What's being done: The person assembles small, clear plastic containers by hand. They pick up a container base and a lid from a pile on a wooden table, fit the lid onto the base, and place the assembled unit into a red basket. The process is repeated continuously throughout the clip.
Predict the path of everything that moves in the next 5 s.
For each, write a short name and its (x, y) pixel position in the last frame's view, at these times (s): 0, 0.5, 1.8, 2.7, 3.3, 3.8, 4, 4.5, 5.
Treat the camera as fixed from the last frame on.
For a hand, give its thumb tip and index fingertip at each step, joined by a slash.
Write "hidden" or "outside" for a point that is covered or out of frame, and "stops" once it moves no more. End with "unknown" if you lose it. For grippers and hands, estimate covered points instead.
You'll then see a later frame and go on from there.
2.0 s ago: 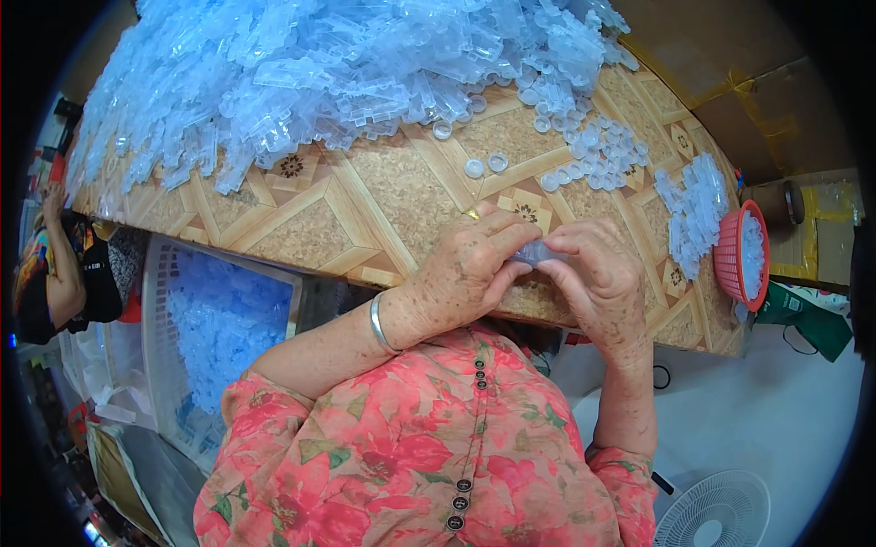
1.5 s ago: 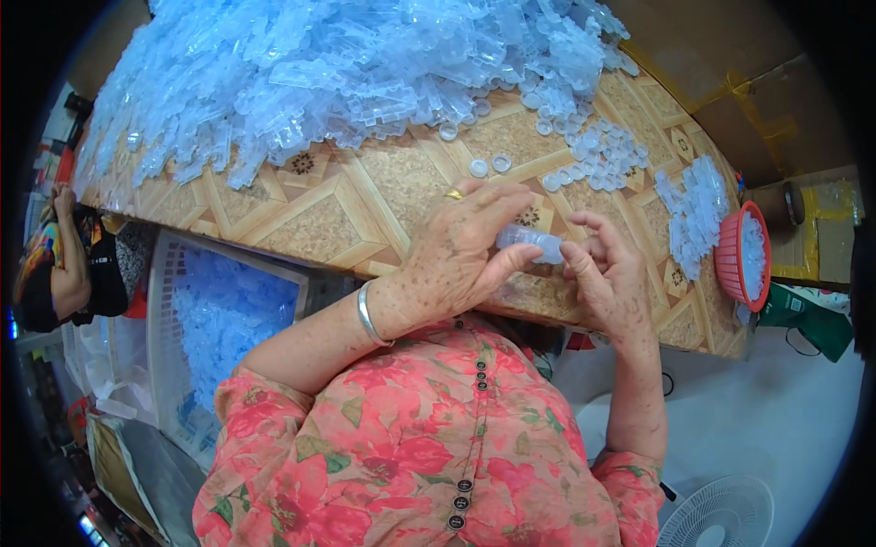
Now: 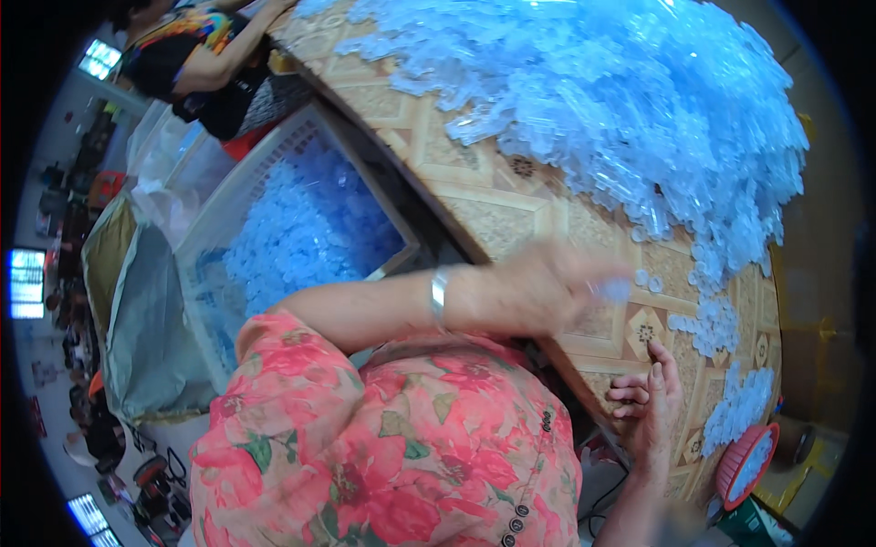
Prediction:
clear plastic container half: hidden hidden (669, 349) (652, 376) (650, 369) (644, 375) (650, 372) (643, 375) (690, 414)
left hand: (595, 293)/(628, 269) (354, 192)/(355, 151) (654, 358)/(669, 331) (638, 387)/(667, 355) (631, 372)/(659, 348) (621, 379)/(659, 355) (633, 367)/(669, 340) (636, 366)/(664, 344) (637, 377)/(666, 359)
right hand: (657, 359)/(650, 346) (636, 360)/(631, 347) (656, 372)/(679, 358) (641, 384)/(640, 379) (647, 384)/(649, 373) (655, 389)/(668, 379) (651, 388)/(670, 375) (623, 394)/(664, 377) (671, 423)/(700, 427)

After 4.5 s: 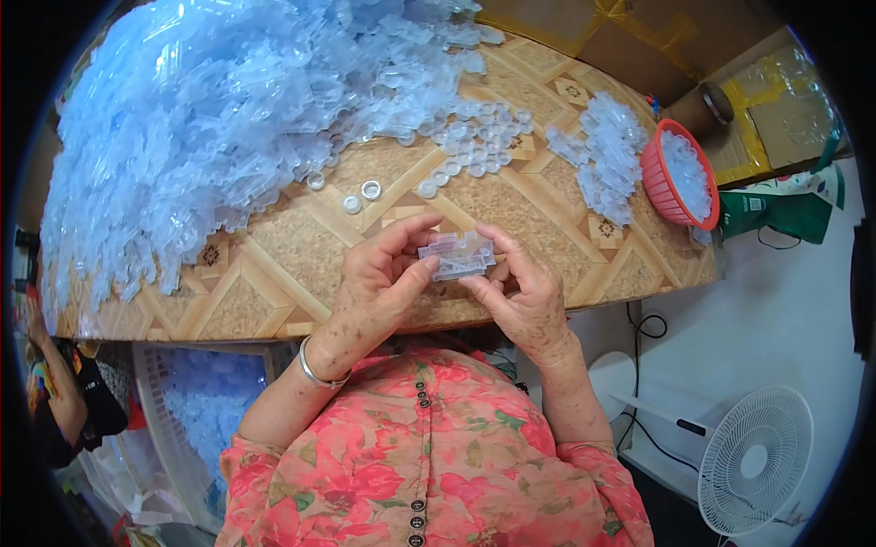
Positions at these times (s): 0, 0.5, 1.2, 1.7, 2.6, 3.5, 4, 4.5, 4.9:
clear plastic container half: (456, 256) (562, 213) hidden hidden hidden hidden hidden hidden hidden
clear plastic container lid: hidden hidden hidden hidden hidden hidden (480, 251) (477, 251) (447, 235)
left hand: (434, 263)/(439, 213) (448, 267)/(455, 221) (428, 263)/(437, 227) (432, 277)/(444, 239) (432, 255)/(447, 218) (408, 235)/(436, 218) (450, 240)/(451, 203) (431, 235)/(450, 204) (404, 224)/(444, 191)
right hand: (467, 284)/(479, 231) (556, 240)/(587, 210) (582, 157)/(605, 133) (485, 83)/(487, 65) (468, 265)/(480, 222) (593, 164)/(599, 145) (491, 275)/(471, 255) (469, 271)/(488, 233) (445, 293)/(437, 255)

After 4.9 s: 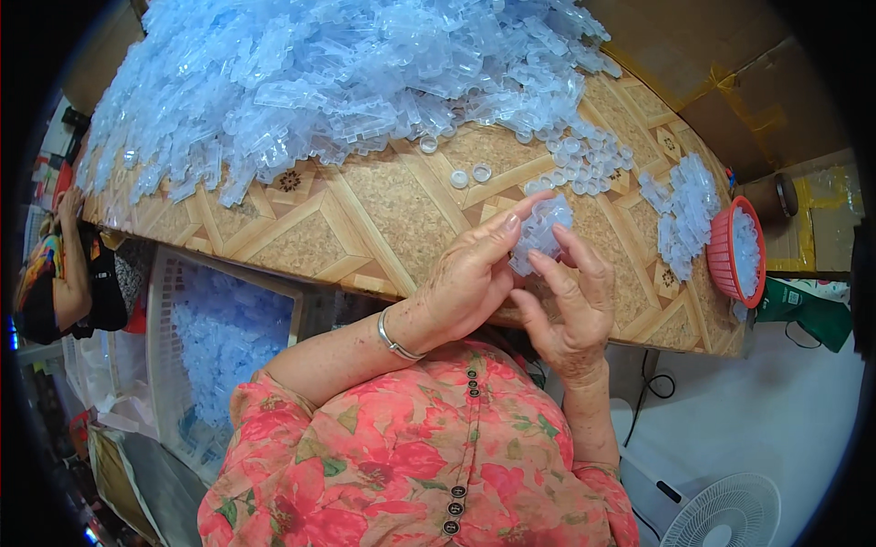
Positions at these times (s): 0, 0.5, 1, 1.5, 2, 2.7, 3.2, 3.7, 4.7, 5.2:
clear plastic container base: (542, 230) (553, 242) (561, 247) (562, 251) (575, 278) (575, 360) (571, 366) (568, 362) (516, 272) (511, 261)
left hand: (513, 214)/(549, 197) (532, 233)/(558, 204) (544, 250)/(566, 207) (544, 260)/(568, 217) (553, 299)/(580, 243) (544, 387)/(588, 317) (540, 389)/(584, 324) (545, 402)/(588, 330) (505, 278)/(512, 257) (502, 270)/(510, 247)
right hand: (521, 291)/(534, 253) (529, 278)/(570, 240) (531, 280)/(592, 220) (530, 278)/(596, 223) (531, 298)/(614, 253) (526, 363)/(621, 347) (522, 366)/(619, 359) (521, 365)/(622, 351) (531, 280)/(536, 254) (550, 203)/(551, 186)

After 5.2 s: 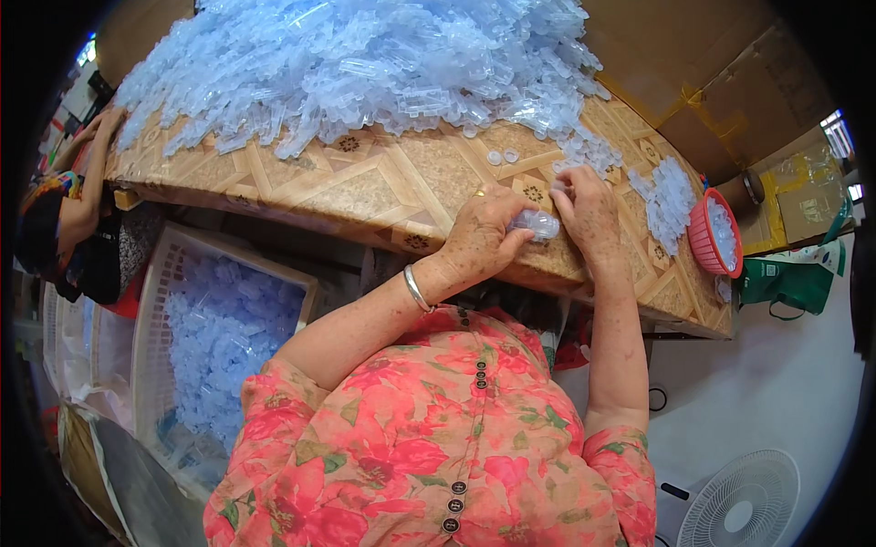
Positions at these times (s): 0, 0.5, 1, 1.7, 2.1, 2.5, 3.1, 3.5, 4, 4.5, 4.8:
small round clear cap: (558, 185) (546, 221) hidden hidden hidden hidden hidden hidden hidden hidden hidden
clear plastic container base: hidden hidden hidden hidden hidden hidden hidden hidden (520, 178) (552, 238) (552, 245)
left hand: (528, 234)/(535, 211) (531, 235)/(539, 210) (534, 232)/(538, 209) (543, 208)/(552, 192) (540, 212)/(558, 170) (537, 210)/(548, 163) (225, 270)/(213, 213) (486, 266)/(512, 224) (517, 196)/(521, 165) (538, 211)/(563, 230) (541, 210)/(572, 233)
right hand: (560, 189)/(561, 175) (552, 231)/(553, 211) (548, 230)/(546, 206) (547, 200)/(538, 220) (545, 201)/(539, 213) (543, 193)/(538, 212) (558, 178)/(562, 162) (529, 128)/(531, 117) (524, 209)/(531, 198) (566, 239)/(574, 219) (571, 243)/(573, 231)

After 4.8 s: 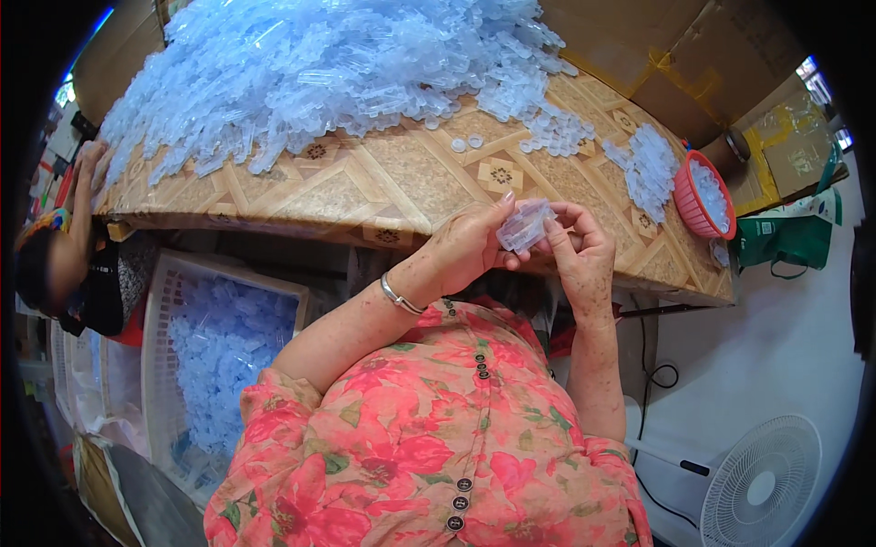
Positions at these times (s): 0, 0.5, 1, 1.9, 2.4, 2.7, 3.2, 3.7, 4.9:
clear plastic container base: (526, 224) (516, 221) (518, 220) (529, 218) (529, 218) (538, 226) (542, 227) (549, 235) (559, 243)
clear plastic container lid: hidden hidden (657, 206) (542, 224) (561, 229) (545, 230) (548, 230) hidden hidden
left hand: (507, 190)/(545, 210) (491, 187)/(533, 202) (494, 190)/(535, 199) (508, 197)/(547, 198) (503, 200)/(538, 197) (517, 208)/(547, 198) (524, 217)/(550, 195) (540, 236)/(562, 201) (551, 264)/(573, 212)
right hand: (545, 220)/(547, 208) (646, 200)/(660, 192) (649, 210)/(658, 204) (520, 250)/(566, 188) (534, 258)/(579, 196) (522, 256)/(565, 195) (520, 253)/(568, 199) (518, 254)/(576, 212) (517, 262)/(582, 226)

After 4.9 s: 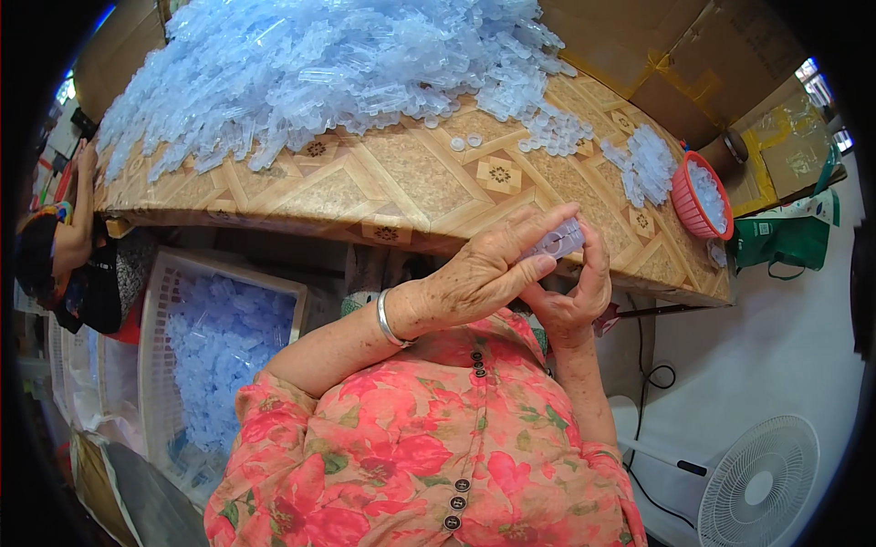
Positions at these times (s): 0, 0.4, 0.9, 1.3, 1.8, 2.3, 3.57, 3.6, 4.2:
clear plastic container base: (557, 241) (559, 239) (558, 240) (578, 254) (554, 227) (546, 238) (569, 241) (566, 238) (557, 242)
left hand: (549, 262)/(571, 210) (548, 263)/(574, 207) (544, 248)/(566, 207) (558, 259)/(584, 220) (547, 250)/(562, 208) (538, 256)/(555, 226) (565, 274)/(584, 213) (563, 272)/(581, 211) (550, 266)/(572, 214)
right hand: (516, 260)/(580, 225) (519, 264)/(580, 222) (517, 261)/(584, 217) (531, 268)/(606, 229) (532, 251)/(588, 207) (558, 254)/(559, 216) (532, 256)/(593, 207) (531, 256)/(590, 206) (557, 263)/(602, 210)

